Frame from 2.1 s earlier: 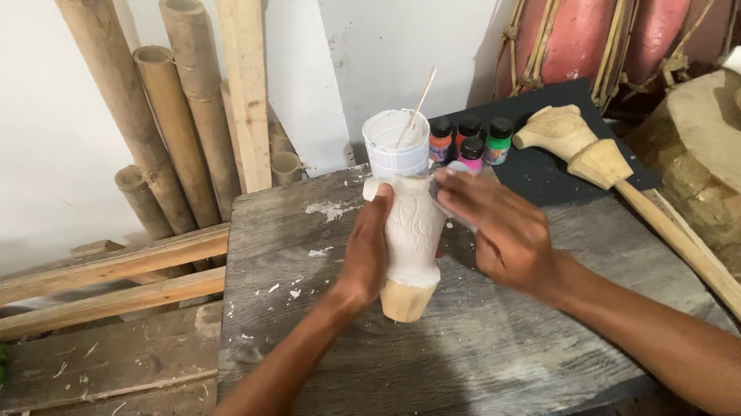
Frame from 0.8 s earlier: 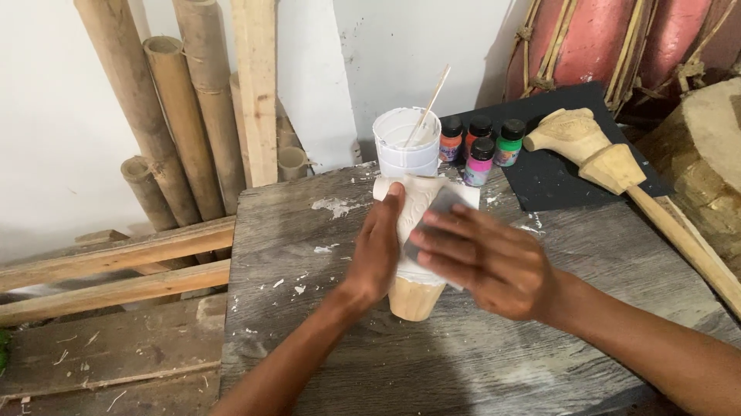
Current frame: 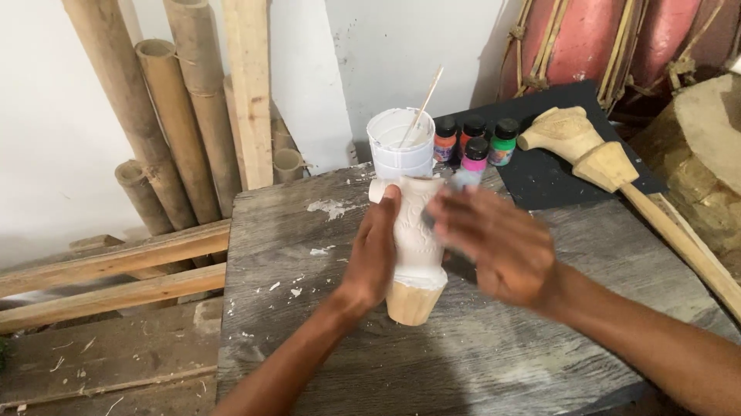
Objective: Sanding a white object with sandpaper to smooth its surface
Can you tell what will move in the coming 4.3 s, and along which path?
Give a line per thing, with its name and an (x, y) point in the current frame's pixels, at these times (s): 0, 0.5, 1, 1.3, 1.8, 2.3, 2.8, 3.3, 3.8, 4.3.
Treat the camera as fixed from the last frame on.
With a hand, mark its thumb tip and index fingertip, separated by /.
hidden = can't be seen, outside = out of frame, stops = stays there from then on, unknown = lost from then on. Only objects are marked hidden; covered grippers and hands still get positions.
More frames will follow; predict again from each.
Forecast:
gray sandpaper piece: (454, 203) (461, 192) (460, 189) (460, 193) (453, 213) (456, 194) (456, 200) (436, 230) (463, 194) (447, 233)
left hand: (388, 183)/(413, 202) (379, 185)/(409, 205) (385, 179)/(424, 201) (390, 186)/(423, 202) (390, 183)/(417, 194) (471, 234)/(433, 212) (447, 212)/(432, 203) (387, 191)/(411, 205) (411, 179)/(429, 193) (405, 186)/(431, 203)
right hand: (471, 260)/(432, 236) (473, 223)/(441, 215) (479, 215)/(446, 212) (475, 227)/(445, 218) (467, 254)/(437, 246) (469, 196)/(448, 194) (466, 199)/(448, 195) (438, 257)/(419, 255) (455, 222)/(434, 222) (461, 267)/(425, 261)

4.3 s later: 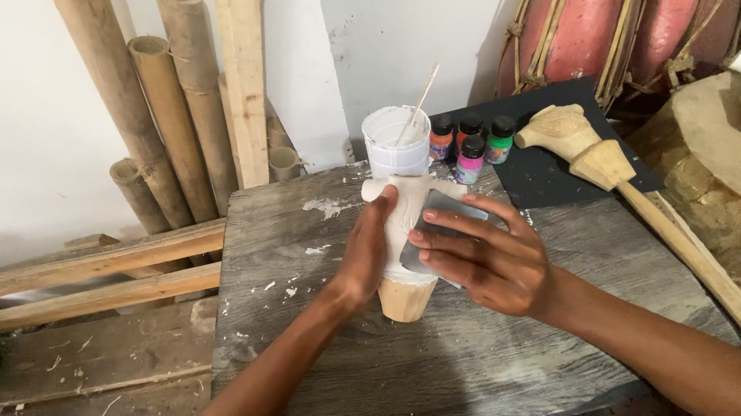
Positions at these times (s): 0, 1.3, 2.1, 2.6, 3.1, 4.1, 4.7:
gray sandpaper piece: (440, 233) (450, 192) (445, 202) (446, 197) (425, 261) (473, 160) (452, 223)
left hand: (398, 185)/(425, 202) (415, 182)/(428, 192) (414, 181)/(425, 192) (409, 185)/(419, 197) (392, 188)/(428, 217) (391, 189)/(430, 208) (391, 194)/(428, 193)
right hand: (454, 268)/(418, 262) (460, 205)/(439, 202) (455, 218)/(437, 220) (456, 199)/(436, 203) (419, 302)/(405, 288) (498, 165)/(481, 164) (459, 246)/(460, 239)

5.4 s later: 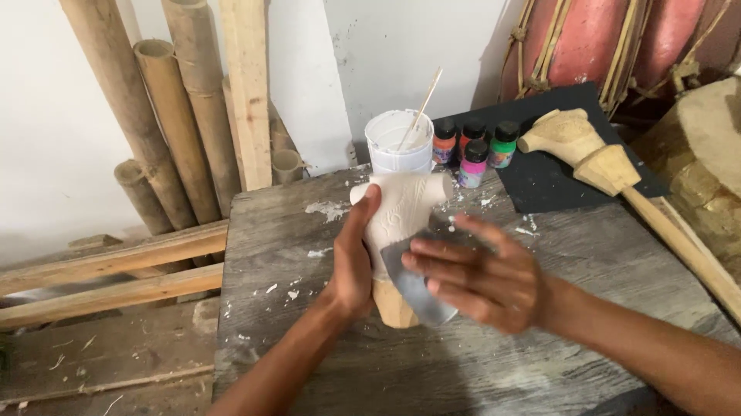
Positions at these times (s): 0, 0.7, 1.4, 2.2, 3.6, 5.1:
white-painted carved wooden torso: (397, 244) (402, 241) (402, 237) (416, 247) (431, 252) (429, 250)
gray sandpaper piece: (419, 277) (434, 267) (454, 225) (472, 239) (468, 236) (464, 241)
left hand: (368, 190)/(422, 213) (375, 184)/(428, 208) (394, 168)/(410, 195) (384, 190)/(428, 193) (421, 179)/(455, 209) (405, 183)/(449, 212)
right hand: (430, 286)/(426, 292) (430, 278)/(449, 260) (456, 237)/(474, 224) (442, 248)/(453, 232) (448, 232)/(472, 236) (434, 236)/(469, 247)

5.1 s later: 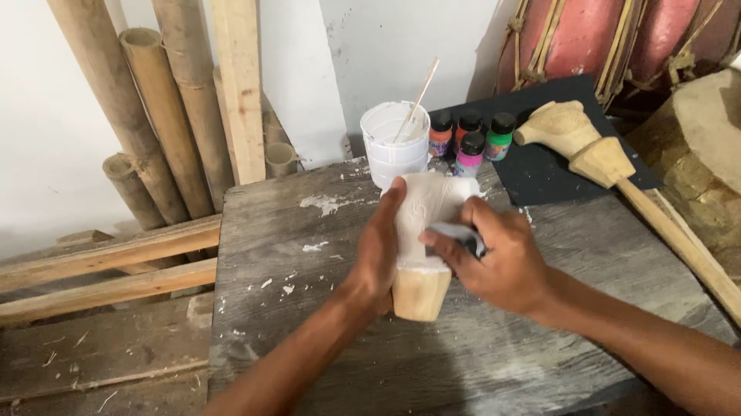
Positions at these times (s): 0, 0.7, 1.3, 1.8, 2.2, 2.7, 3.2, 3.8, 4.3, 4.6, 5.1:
white-painted carved wooden torso: (424, 245) (430, 256) (431, 257) (428, 261) (430, 264) stops
gray sandpaper piece: (459, 236) (464, 239) (455, 243) (449, 244) (442, 244) (453, 237) (455, 256) (447, 273) (442, 279) (459, 253) (456, 262)
left hand: (399, 178)/(443, 207) (411, 181)/(447, 218) (412, 183)/(446, 220) (411, 185)/(457, 219) (413, 186)/(467, 229) (418, 196)/(467, 235) (422, 202)/(459, 236) (415, 196)/(466, 217) (416, 200)/(457, 229) (417, 183)/(469, 232) (420, 192)/(467, 246)
right hand: (428, 232)/(463, 242) (443, 232)/(468, 242) (434, 240)/(469, 251) (429, 242)/(466, 249) (437, 241)/(461, 252) (450, 237)/(471, 243) (450, 240)/(473, 255) (423, 266)/(454, 275) (437, 266)/(467, 275) (439, 257)/(464, 261) (432, 259)/(461, 269)

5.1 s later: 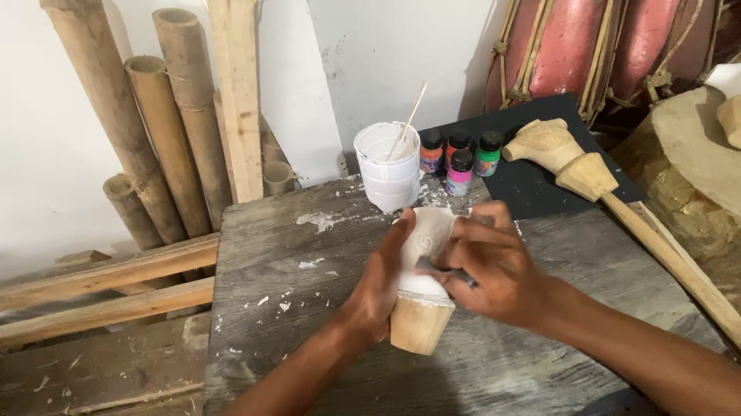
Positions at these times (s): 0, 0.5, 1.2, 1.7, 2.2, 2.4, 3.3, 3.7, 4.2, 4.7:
white-painted carved wooden torso: (423, 278) (423, 283) (424, 280) (429, 277) (427, 278) (424, 279) (407, 261) (407, 259) (416, 254) (422, 260)
gray sandpaper piece: (446, 272) (448, 274) (448, 276) (449, 268) (446, 274) (452, 272) (473, 287) (473, 285) (481, 228) (449, 275)
left hand: (411, 205)/(457, 256) (412, 217)/(454, 242) (415, 216)/(441, 246) (417, 210)/(442, 238) (416, 215)/(447, 235) (414, 205)/(455, 251) (381, 197)/(429, 208) (383, 198)/(427, 210) (397, 200)/(436, 218) (398, 194)/(437, 226)
right hand: (423, 269)/(451, 278) (425, 278)/(459, 271) (415, 275)/(439, 269) (410, 264)/(446, 262) (409, 270)/(445, 264) (421, 275)/(454, 279) (443, 275)/(415, 251) (449, 271)/(426, 253) (459, 233)/(469, 218) (432, 262)/(458, 278)

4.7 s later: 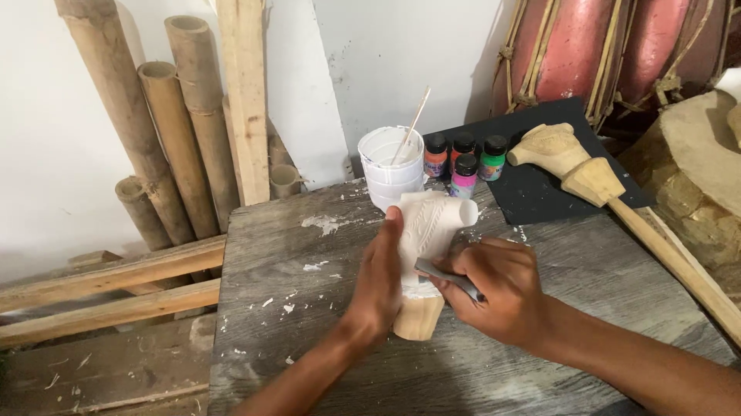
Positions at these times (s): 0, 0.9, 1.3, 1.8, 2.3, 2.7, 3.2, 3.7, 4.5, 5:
white-painted carved wooden torso: (423, 263) (426, 269) (426, 272) (425, 278) (422, 271) (421, 271) (426, 272) (421, 264) (409, 258) (416, 266)
gray sandpaper piece: (449, 278) (476, 248) (479, 245) (471, 249) (469, 248) (467, 246) (472, 240) (463, 235) (449, 232) (469, 232)
left hand: (399, 198)/(438, 229) (406, 205)/(455, 233) (392, 216)/(451, 230) (392, 223)/(440, 229) (384, 222)/(417, 214) (383, 224)/(424, 219) (392, 219)/(431, 225) (384, 210)/(395, 210) (381, 190)/(425, 214) (376, 197)/(398, 204)
right hand: (432, 265)/(458, 281) (446, 235)/(468, 244) (446, 243)/(480, 247) (448, 246)/(483, 249) (437, 243)/(468, 259) (437, 245)/(461, 253) (440, 237)/(477, 256) (423, 240)/(462, 252) (409, 234)/(448, 255) (433, 221)/(472, 234)

